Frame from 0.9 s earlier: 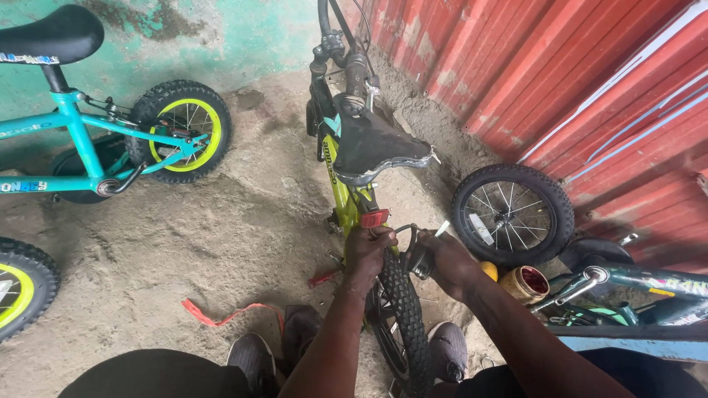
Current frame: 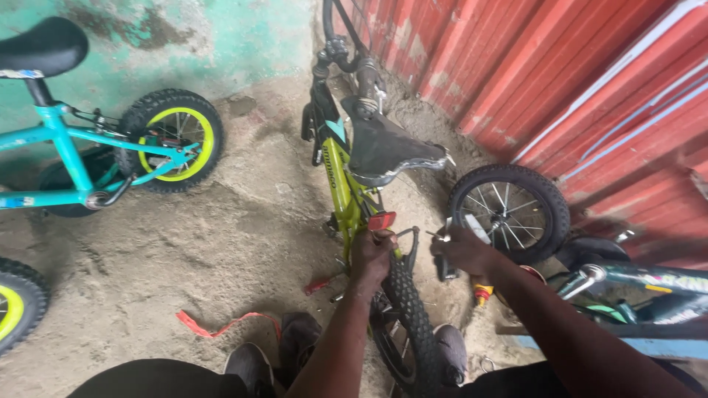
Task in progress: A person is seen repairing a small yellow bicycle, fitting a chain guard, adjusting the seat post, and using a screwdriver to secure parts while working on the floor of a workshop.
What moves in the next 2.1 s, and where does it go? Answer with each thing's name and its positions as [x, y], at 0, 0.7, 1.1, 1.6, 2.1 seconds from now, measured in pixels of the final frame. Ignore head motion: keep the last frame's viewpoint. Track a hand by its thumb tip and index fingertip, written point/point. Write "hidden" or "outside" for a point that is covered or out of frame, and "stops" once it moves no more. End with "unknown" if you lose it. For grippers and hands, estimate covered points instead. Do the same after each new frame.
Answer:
dark-handled hand tool: [444, 263] [421, 256] [431, 257] [443, 258] hidden
thin metal tube with white tip: [437, 235] [410, 232] [420, 230] [432, 227] [418, 220]
left hand: [399, 235]/[400, 236] [397, 235]/[399, 236] [391, 236]/[393, 236] [384, 237]/[381, 229] [380, 242]/[374, 234]
right hand: [438, 247]/[439, 239] [426, 231]/[419, 241] [436, 244]/[432, 235] [422, 231]/[422, 223] [406, 224]/[409, 213]

